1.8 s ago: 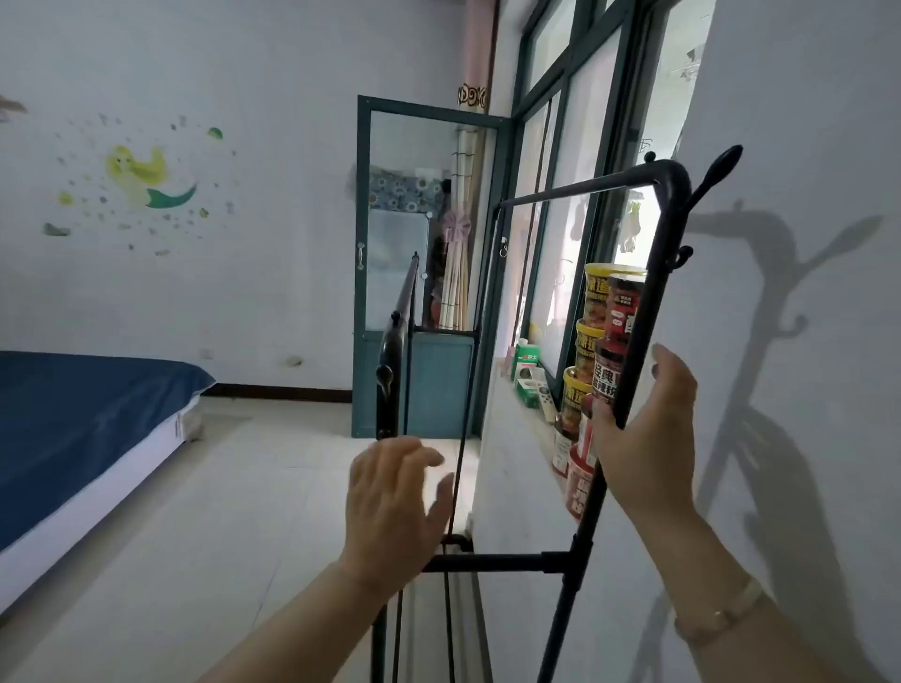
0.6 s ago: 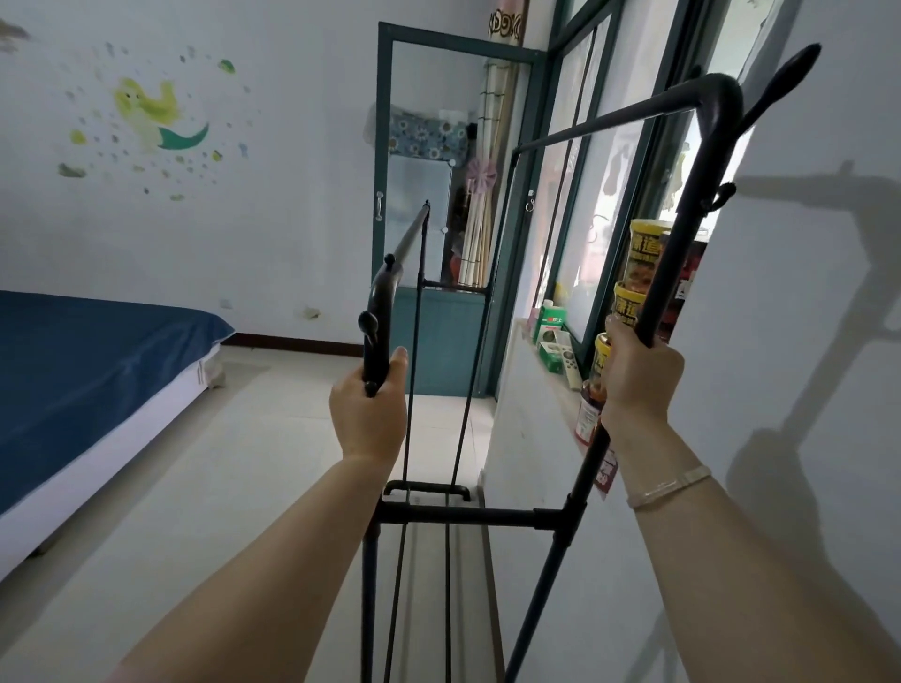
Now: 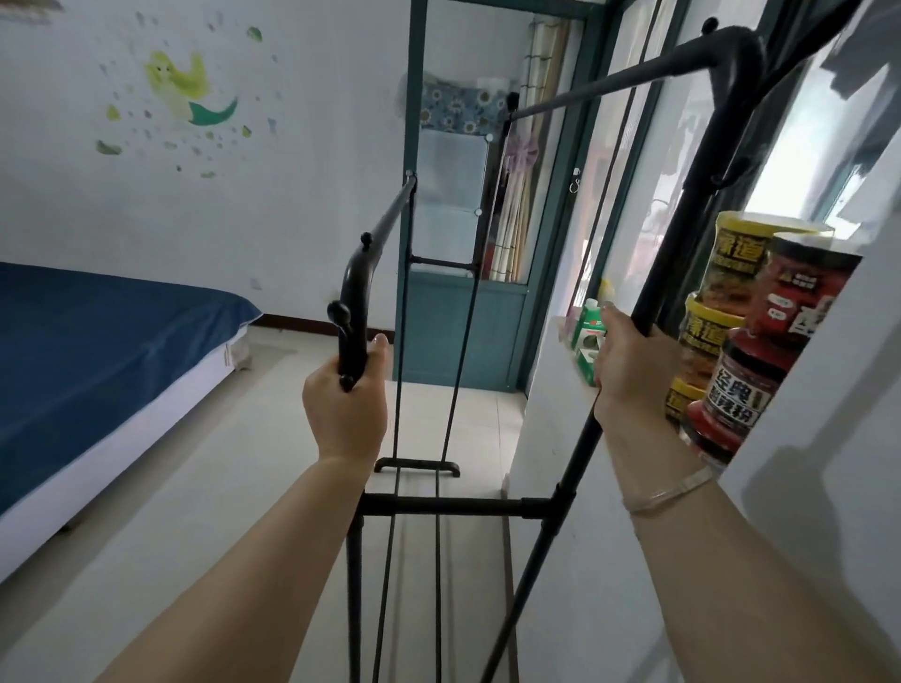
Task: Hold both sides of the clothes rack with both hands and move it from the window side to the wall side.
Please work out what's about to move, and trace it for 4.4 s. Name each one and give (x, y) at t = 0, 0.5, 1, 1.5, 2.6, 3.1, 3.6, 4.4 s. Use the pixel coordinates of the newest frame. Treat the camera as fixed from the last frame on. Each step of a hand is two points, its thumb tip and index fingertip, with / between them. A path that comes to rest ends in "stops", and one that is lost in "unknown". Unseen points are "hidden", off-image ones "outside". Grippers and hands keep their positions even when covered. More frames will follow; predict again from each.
black metal double-rail clothes rack: (383, 228) (384, 205) (351, 183) (361, 179) (340, 158) (349, 157) (328, 151) (337, 150)
left hand: (382, 338)/(388, 386) (373, 305)/(377, 347) (347, 272)/(350, 310) (357, 255)/(352, 290) (340, 215)/(345, 234) (348, 208)/(351, 224) (330, 196)/(335, 209) (341, 186)/(350, 195)
right hand: (599, 303)/(599, 329) (553, 263)/(561, 297) (499, 244)/(513, 266) (479, 224)/(489, 240) (427, 195)/(438, 207) (422, 189)/(433, 199) (396, 181)/(405, 189) (390, 171)/(398, 180)

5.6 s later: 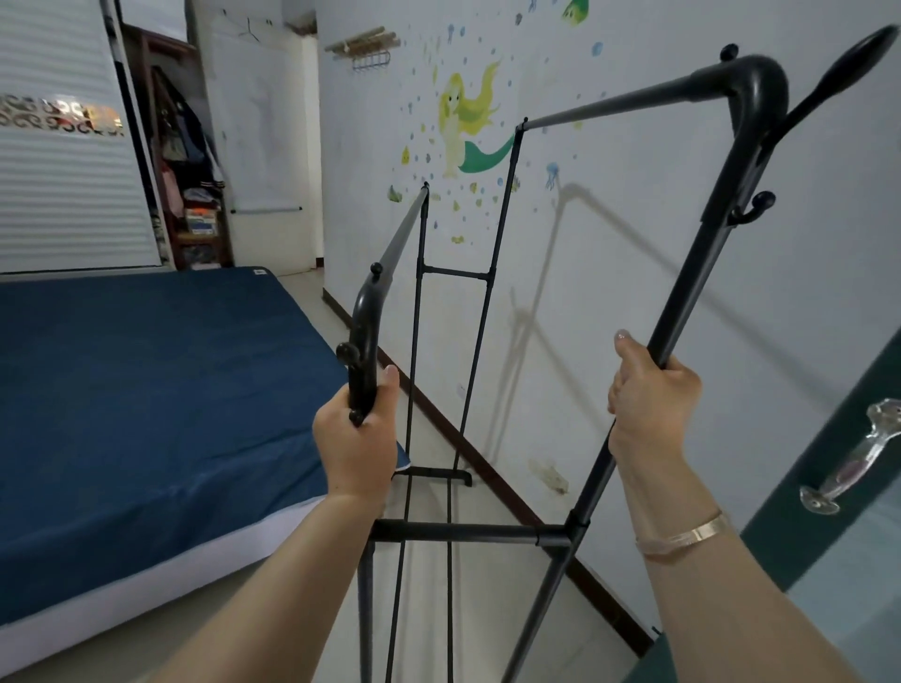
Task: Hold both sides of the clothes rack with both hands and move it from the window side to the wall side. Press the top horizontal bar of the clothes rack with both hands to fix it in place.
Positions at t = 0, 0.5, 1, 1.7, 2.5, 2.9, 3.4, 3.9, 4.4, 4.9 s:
black metal double-rail clothes rack: (398, 242) (447, 230) (432, 215) (421, 198) (449, 191) (449, 190) (441, 187) (455, 188) (478, 194) (482, 185)
left hand: (394, 370)/(385, 421) (452, 331)/(459, 369) (441, 295)/(444, 326) (433, 266)/(435, 289) (482, 246)/(486, 263) (486, 250)/(479, 256) (497, 253)/(493, 246) (539, 259)/(526, 259) (573, 267)/(558, 266) (533, 225)/(517, 201)
right hand: (619, 333)/(644, 375) (619, 294)/(641, 323) (575, 265)/(592, 288) (539, 242)/(551, 259) (553, 227)/(560, 239) (556, 227)/(560, 231) (567, 230)/(568, 224) (596, 231)/(593, 231) (619, 237)/(616, 234) (570, 176)/(580, 154)

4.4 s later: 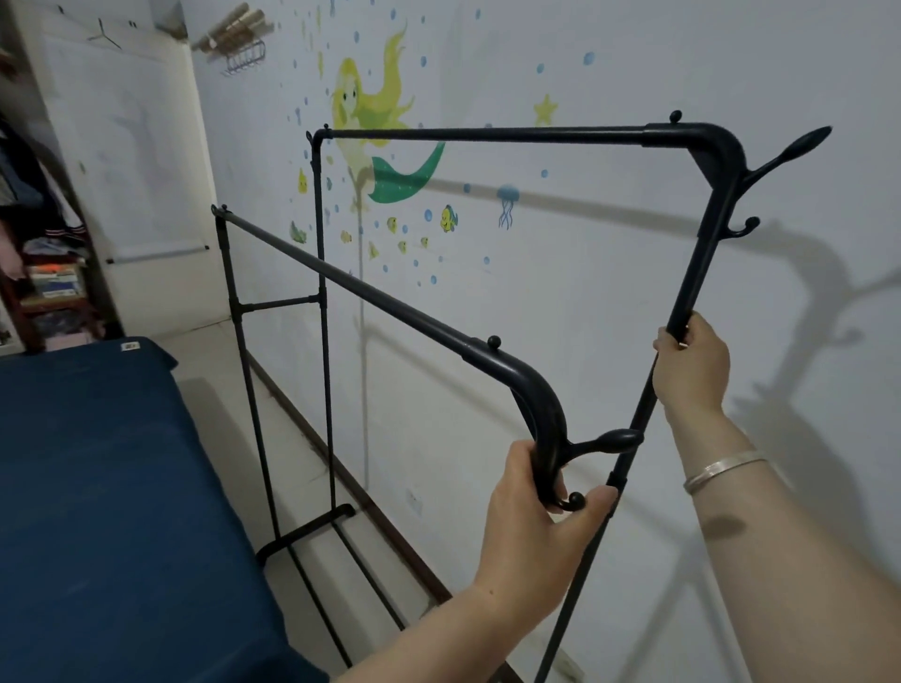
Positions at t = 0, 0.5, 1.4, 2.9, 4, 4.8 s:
black metal double-rail clothes rack: (346, 282) (328, 281) (261, 247) (281, 248) (339, 259) (335, 261)
left hand: (614, 490)/(568, 472) (487, 381)/(435, 315) (391, 301)/(407, 297) (300, 242)/(299, 210) (300, 226)/(277, 212) (359, 272)/(381, 251)
right hand: (668, 336)/(661, 327) (581, 240)/(600, 174) (451, 333)/(442, 301) (307, 268)/(334, 226) (311, 242)/(314, 236) (379, 288)/(404, 257)

